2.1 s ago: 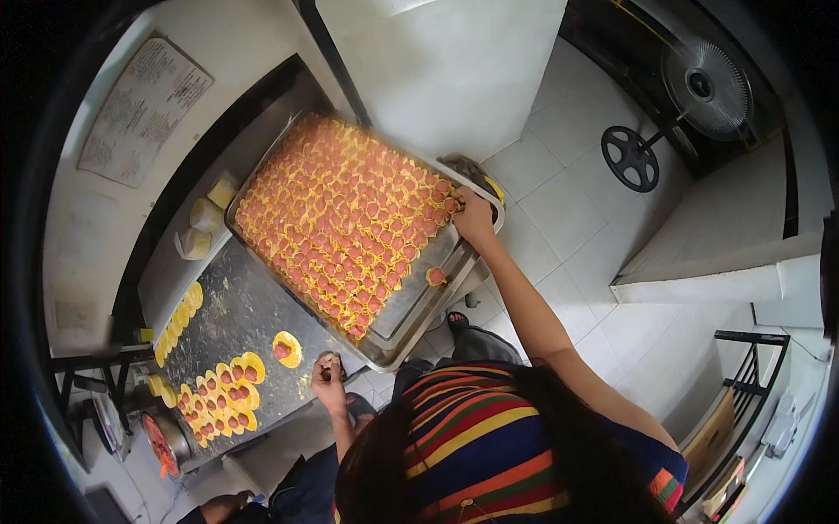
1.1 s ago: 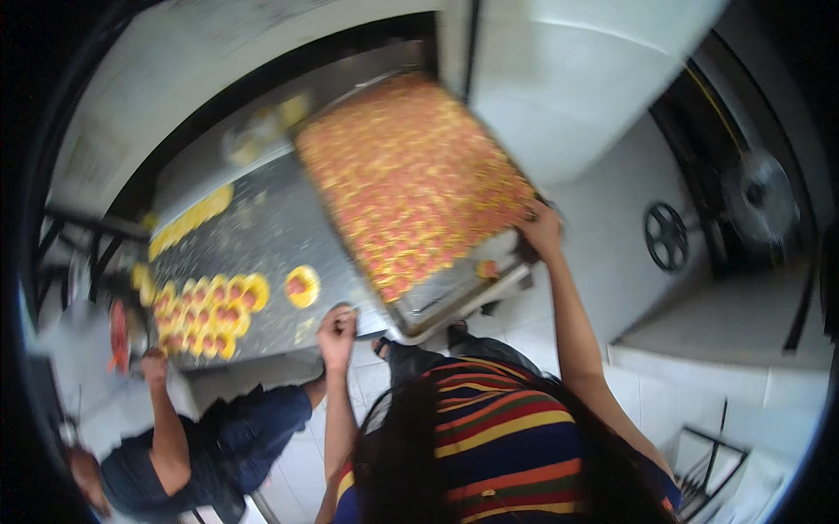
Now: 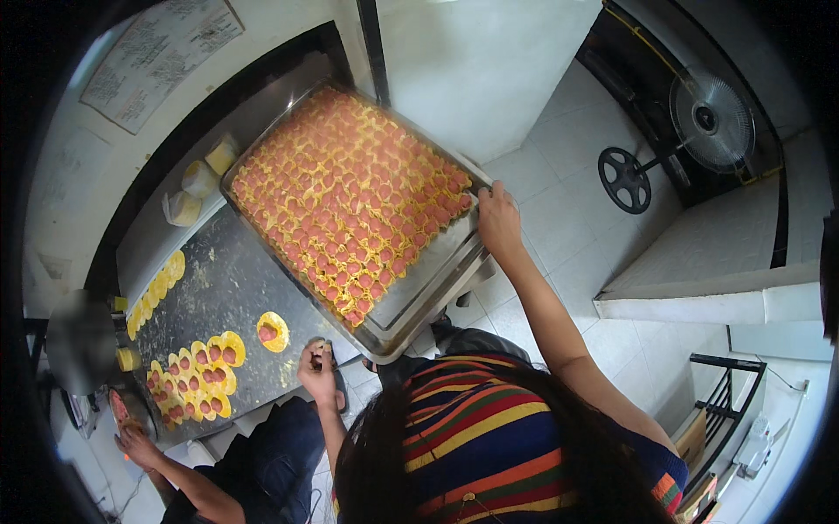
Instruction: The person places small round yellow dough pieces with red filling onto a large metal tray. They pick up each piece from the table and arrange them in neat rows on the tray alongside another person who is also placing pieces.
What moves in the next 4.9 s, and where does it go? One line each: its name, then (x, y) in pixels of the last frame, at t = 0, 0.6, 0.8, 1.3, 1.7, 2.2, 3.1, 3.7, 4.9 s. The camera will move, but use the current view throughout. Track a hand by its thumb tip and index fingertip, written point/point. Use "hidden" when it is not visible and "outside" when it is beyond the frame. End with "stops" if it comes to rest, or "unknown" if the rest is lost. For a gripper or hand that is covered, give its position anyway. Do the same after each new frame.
left hand: (325, 348)/(322, 346) (326, 349)/(323, 349) (326, 349)/(323, 347) (328, 348)/(325, 348) (333, 347)/(330, 343) (339, 350)/(334, 344) (342, 352)/(336, 345) (336, 350)/(332, 342) (286, 351)/(282, 354)
right hand: (486, 209)/(486, 200) (482, 202)/(472, 186) (481, 197)/(469, 177) (479, 206)/(480, 191) (480, 194)/(477, 191) (491, 195)/(480, 184) (464, 201)/(477, 196) (415, 241)/(439, 242) (294, 320)/(286, 310)

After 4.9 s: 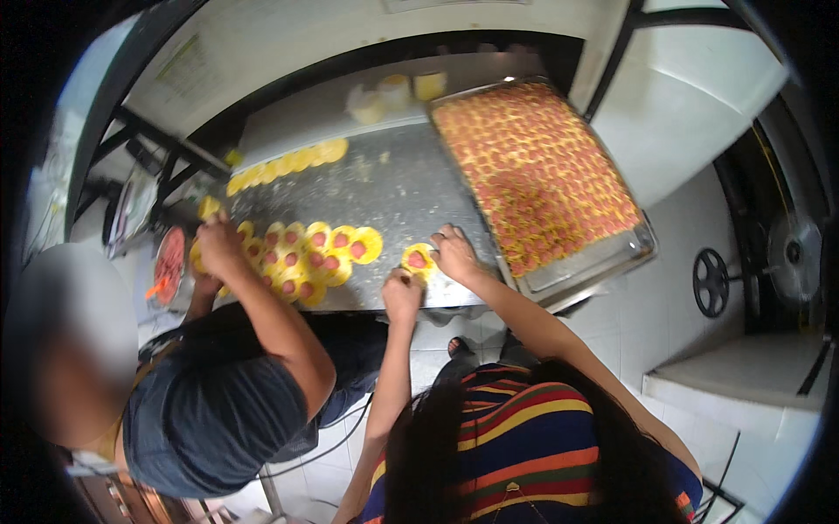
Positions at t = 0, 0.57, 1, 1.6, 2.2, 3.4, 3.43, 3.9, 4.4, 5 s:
round yellow wrapper with red filling: (418, 261) (421, 272) (422, 273) (424, 283) (431, 279) (436, 283) (439, 281) (436, 290) stops
left hand: (415, 275)/(407, 276) (410, 282)/(406, 271) (418, 284)/(412, 280) (422, 293)/(415, 279) (434, 291)/(425, 276) (439, 295)/(430, 283) (439, 294)/(430, 283) (438, 301)/(428, 292) stops
right hand: (437, 252)/(433, 240) (436, 268)/(431, 253) (430, 271)/(428, 261) (442, 279)/(434, 268) (443, 281)/(433, 267) (446, 279)/(434, 272) (447, 278)/(435, 270) (443, 290)/(435, 281) stops

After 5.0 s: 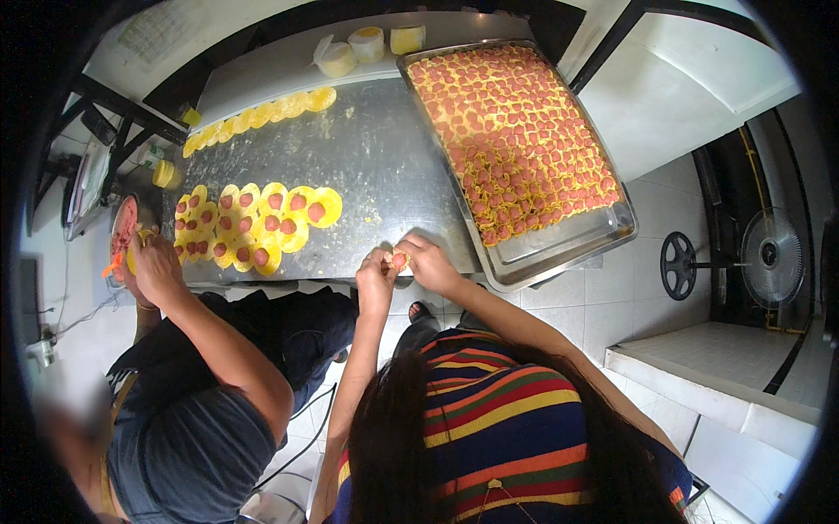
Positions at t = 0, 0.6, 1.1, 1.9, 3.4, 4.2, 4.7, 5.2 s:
round yellow wrapper with red filling: (399, 261) (397, 256) (458, 251) (495, 248) stops
round yellow wrapper with red filling: (321, 208) (321, 208) (324, 208) (346, 223) (394, 293) (392, 277) (395, 280) (401, 278)
left hand: (394, 267)/(389, 256) (395, 265)/(388, 255) (331, 229)/(319, 235) (341, 241)/(334, 245) (367, 310)/(374, 299) (365, 293)/(372, 284) (367, 293)/(374, 283) (371, 288)/(380, 276)
right hand: (409, 258)/(397, 250) (407, 256)/(395, 247) (457, 258)/(457, 245) (494, 255)/(500, 239) (429, 78)/(412, 63) (445, 103)/(423, 92) (451, 113)/(429, 104) (459, 127)/(438, 119)

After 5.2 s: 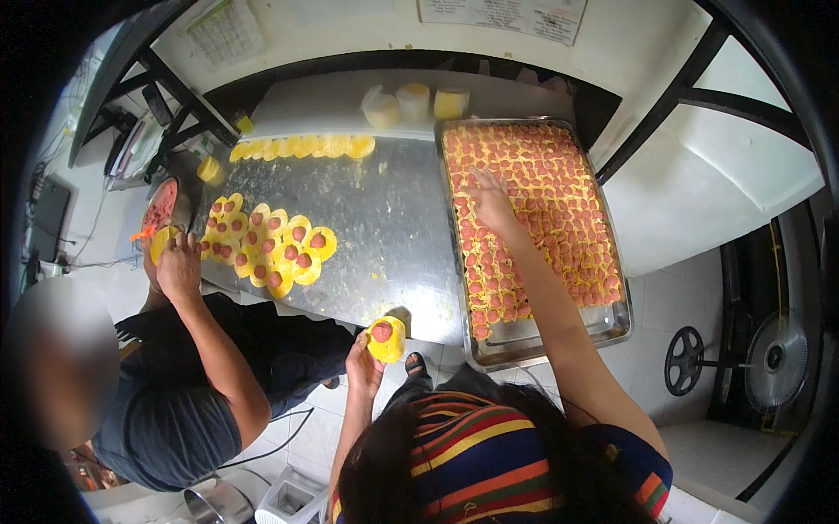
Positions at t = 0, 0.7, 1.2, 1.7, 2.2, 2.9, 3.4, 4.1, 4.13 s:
round yellow wrapper with red filling: (385, 338) (392, 333) (399, 329) (408, 323) (414, 319) (418, 317) (418, 317) (409, 313) (410, 311)
left hand: (363, 336)/(374, 327) (368, 331)/(381, 320) (376, 325)/(388, 316) (386, 318)/(399, 307) (392, 310)/(408, 303) (395, 309)/(410, 303) (396, 309)/(413, 304) (399, 298)/(407, 293) (398, 295)/(405, 290)
right hand: (481, 202)/(463, 190) (483, 229)/(465, 219) (486, 248)/(468, 241) (488, 272)/(473, 268) (494, 299)/(476, 292) (495, 329)/(481, 326) (507, 351)/(496, 344) (421, 299)/(415, 300) (420, 297)/(414, 299)

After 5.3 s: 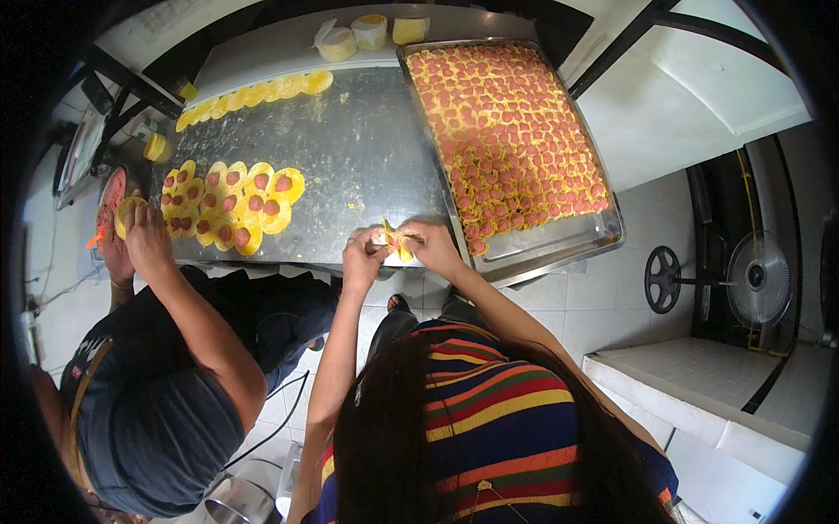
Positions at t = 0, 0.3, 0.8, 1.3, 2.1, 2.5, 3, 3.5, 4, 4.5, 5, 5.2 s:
round yellow wrapper with red filling: (395, 241) (397, 242) (395, 238) (398, 237) (398, 236) (395, 237) (396, 236) (393, 239) (392, 238) (391, 240) (471, 249) (498, 260)
right hand: (405, 245)/(401, 229) (407, 256)/(404, 230) (413, 246)/(408, 226) (412, 239)/(405, 226) (407, 240)/(400, 220) (404, 240)/(398, 228) (408, 240)/(404, 226) (402, 240)/(399, 230) (403, 241)/(397, 227) (399, 243)/(389, 230) (466, 256)/(471, 235) (497, 266)/(502, 250)

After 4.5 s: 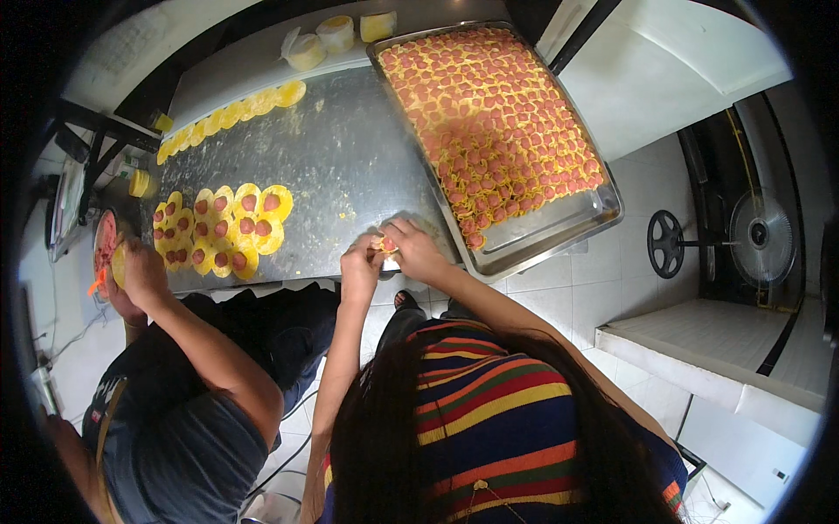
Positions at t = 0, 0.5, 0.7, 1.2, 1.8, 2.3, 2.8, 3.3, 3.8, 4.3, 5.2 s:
round yellow wrapper with red filling: (387, 244) (469, 244) (498, 250) (479, 251) stops
round yellow wrapper with red filling: (266, 233) (266, 233) (266, 233) (266, 233) (266, 233) (266, 233) (266, 233) (267, 242) (348, 235) (387, 241) (394, 243)
left hand: (381, 253)/(377, 239) (377, 258)/(371, 246) (380, 253)/(374, 244) (382, 256)/(374, 245) (378, 252)/(372, 243) (378, 253)/(371, 242) (279, 241)/(266, 252) (253, 252)/(253, 241) (323, 241)/(337, 224) (370, 244)/(371, 233) (390, 253)/(382, 238)
right hand: (395, 245)/(384, 233) (465, 251)/(467, 229) (497, 255)/(501, 239) (478, 260)/(485, 245) (488, 264)/(488, 246) (484, 266)/(484, 246) (518, 247)/(521, 231) (519, 237)/(521, 220) (400, 229)/(393, 230) (410, 232)/(408, 226) (410, 251)/(411, 236)

